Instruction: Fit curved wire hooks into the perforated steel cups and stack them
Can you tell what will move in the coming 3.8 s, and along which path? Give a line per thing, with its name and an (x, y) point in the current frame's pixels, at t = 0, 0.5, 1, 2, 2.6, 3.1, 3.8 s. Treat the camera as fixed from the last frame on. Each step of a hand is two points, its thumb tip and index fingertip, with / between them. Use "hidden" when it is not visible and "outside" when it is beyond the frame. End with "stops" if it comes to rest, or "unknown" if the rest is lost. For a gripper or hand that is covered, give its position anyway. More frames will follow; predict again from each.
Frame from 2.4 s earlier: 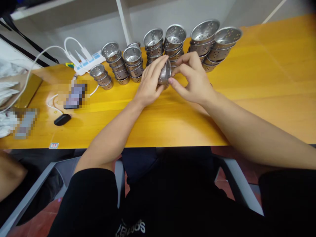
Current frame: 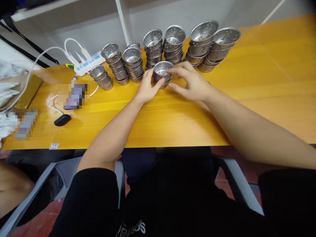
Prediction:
perforated steel cup: (97, 72) (97, 72) (101, 68) (106, 49) (161, 75) stops
curved wire hook: hidden hidden (189, 82) (184, 78) (174, 72) (166, 68) (169, 73)
left hand: (163, 82)/(159, 67) (132, 58)/(127, 54) (147, 93)/(144, 79) (157, 68)/(143, 36) (166, 89)/(161, 62) (166, 90)/(166, 62) (169, 88)/(169, 65)
right hand: (166, 89)/(161, 71) (172, 89)/(169, 66) (173, 88)/(170, 68) (174, 82)/(171, 64) (161, 94)/(156, 80) (163, 94)/(158, 80) (165, 89)/(160, 79)

